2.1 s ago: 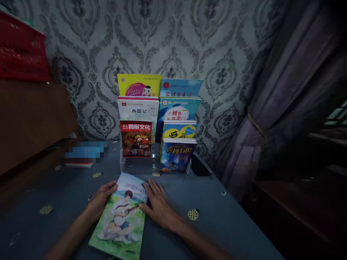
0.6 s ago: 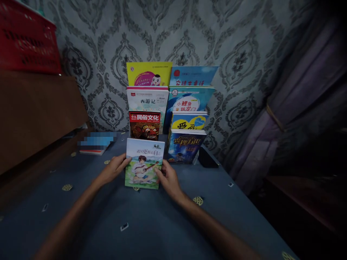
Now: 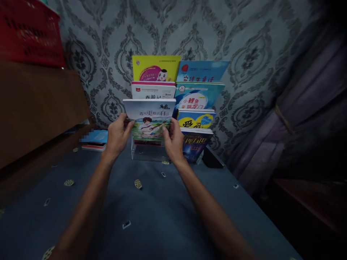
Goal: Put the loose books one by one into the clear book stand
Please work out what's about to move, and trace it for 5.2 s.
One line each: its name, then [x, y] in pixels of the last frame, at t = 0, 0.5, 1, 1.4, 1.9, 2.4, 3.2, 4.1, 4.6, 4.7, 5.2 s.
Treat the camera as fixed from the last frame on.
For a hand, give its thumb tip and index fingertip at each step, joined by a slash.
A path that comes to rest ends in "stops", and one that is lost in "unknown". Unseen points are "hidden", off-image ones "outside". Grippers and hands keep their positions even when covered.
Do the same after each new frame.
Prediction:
book with boy playing guitar on cover: [149, 121] [144, 142] [144, 157] [145, 157] [146, 152] [147, 141] [152, 123] [152, 125] [149, 127] stops
left hand: [133, 121]/[131, 123] [135, 138]/[129, 138] [133, 158]/[129, 159] [135, 158]/[131, 157] [135, 151]/[132, 150] [136, 136]/[134, 133] [137, 122]/[137, 117] [136, 125]/[137, 122] [135, 126]/[136, 123] [135, 125]/[136, 122] [135, 123]/[135, 126]
right hand: [163, 127]/[164, 117] [156, 138]/[155, 137] [159, 157]/[161, 160] [162, 158]/[162, 162] [161, 153]/[160, 158] [163, 140]/[162, 143] [169, 124]/[165, 124] [166, 128]/[163, 127] [161, 131]/[158, 130] [161, 132]/[160, 132] [162, 132]/[160, 132]

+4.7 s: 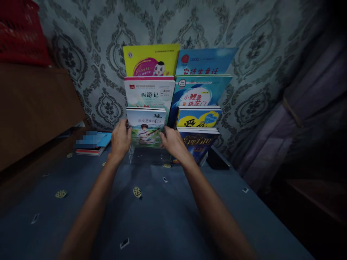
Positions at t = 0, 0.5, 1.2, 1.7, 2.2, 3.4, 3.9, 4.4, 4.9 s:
left hand: [130, 127]/[131, 123] [130, 125]/[131, 128] [131, 122]/[132, 122] [132, 122]/[132, 121] [134, 126]/[131, 120] [142, 125]/[145, 111] [140, 125]/[146, 110] [135, 129]/[137, 114] [108, 149]/[104, 141]
right hand: [160, 133]/[159, 133] [161, 133]/[159, 133] [162, 132]/[159, 131] [163, 133]/[161, 130] [163, 132]/[160, 129] [163, 131]/[159, 128] [168, 125]/[162, 123] [161, 133]/[162, 143] [158, 140]/[152, 138]

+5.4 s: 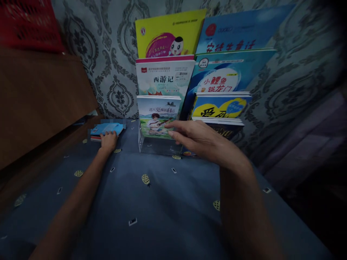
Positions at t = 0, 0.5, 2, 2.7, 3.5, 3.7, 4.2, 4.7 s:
blue-backed book with girl in hat on cover: [107, 129] [107, 138] [134, 199] [138, 198] [137, 175] [138, 172] [157, 200] [157, 203]
left hand: [118, 136]/[115, 134] [118, 147]/[117, 144] [162, 210]/[171, 206] [126, 199]/[128, 183] [126, 172]/[122, 179] [128, 163]/[124, 169] [144, 181]/[137, 186] [144, 178]/[145, 176]
right hand: [169, 132]/[162, 128] [166, 137]/[160, 134] [162, 190]/[154, 178] [161, 185]/[155, 175] [166, 174]/[158, 177] [164, 179]/[160, 173] [176, 167]/[177, 172] [170, 173]/[167, 171]

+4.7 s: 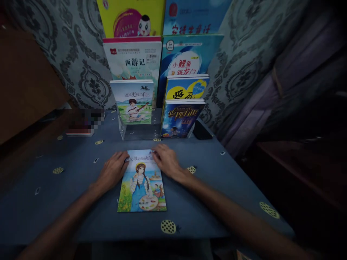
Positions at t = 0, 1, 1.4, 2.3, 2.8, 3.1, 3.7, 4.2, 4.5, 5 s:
left hand: [128, 161]/[130, 160] [129, 160]/[133, 154] [143, 162]/[147, 155] [154, 206]/[166, 200] [146, 181]/[153, 182] [129, 160]/[132, 152] [129, 161]/[132, 154] [129, 161]/[133, 156] [130, 161]/[134, 157] [140, 178]/[145, 165]
right hand: [152, 153]/[149, 152] [157, 160]/[152, 151] [159, 156]/[153, 148] [159, 157]/[153, 151] [149, 169]/[141, 166] [135, 168]/[128, 162] [134, 220]/[118, 222] [156, 215]/[145, 192] [153, 169]/[147, 159] [157, 148]/[151, 146]

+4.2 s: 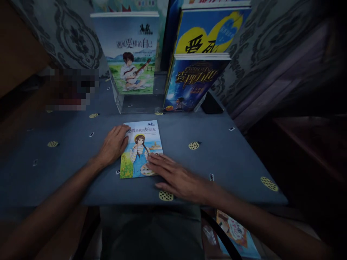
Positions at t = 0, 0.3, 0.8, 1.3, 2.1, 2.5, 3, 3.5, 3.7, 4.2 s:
blue-backed book with girl in hat on cover: [141, 148] [142, 149] [143, 149] [143, 149] [128, 142] [128, 144] [128, 145] [125, 141] stops
left hand: [127, 136]/[132, 130] [128, 135]/[132, 131] [139, 152]/[144, 140] [165, 144]/[159, 136] [150, 143]/[146, 139] [149, 140]/[148, 138] [145, 151]/[146, 141] [119, 169]/[126, 149] [124, 167]/[131, 152] [124, 165]/[130, 158]
right hand: [155, 187]/[144, 166] [154, 143]/[147, 133] [158, 121]/[151, 119] [162, 115]/[155, 114] [161, 120]/[155, 125] [165, 116]/[157, 120] [153, 145]/[151, 140] [147, 130]/[144, 129] [147, 126]/[142, 127] [142, 157]/[133, 157]

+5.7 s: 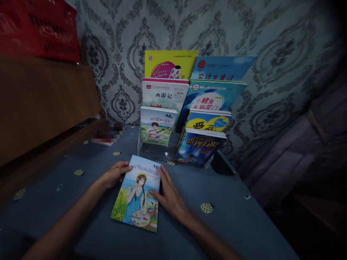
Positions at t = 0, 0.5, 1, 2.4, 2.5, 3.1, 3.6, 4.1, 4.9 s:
blue-backed book with girl in hat on cover: [138, 192] [143, 180] [151, 160] [157, 123] [157, 123] [156, 126] stops
left hand: [138, 168]/[137, 171] [136, 158]/[138, 160] [139, 158]/[142, 158] [144, 122]/[145, 119] [144, 124]/[144, 120] [143, 127]/[142, 125] [143, 127]/[144, 125] stops
right hand: [150, 190]/[156, 168] [159, 176]/[158, 181] [164, 165]/[161, 167] [171, 127]/[167, 126] [170, 128]/[167, 127] [169, 134]/[169, 126] [168, 134]/[168, 128] [168, 135]/[169, 127] [167, 138]/[169, 127]

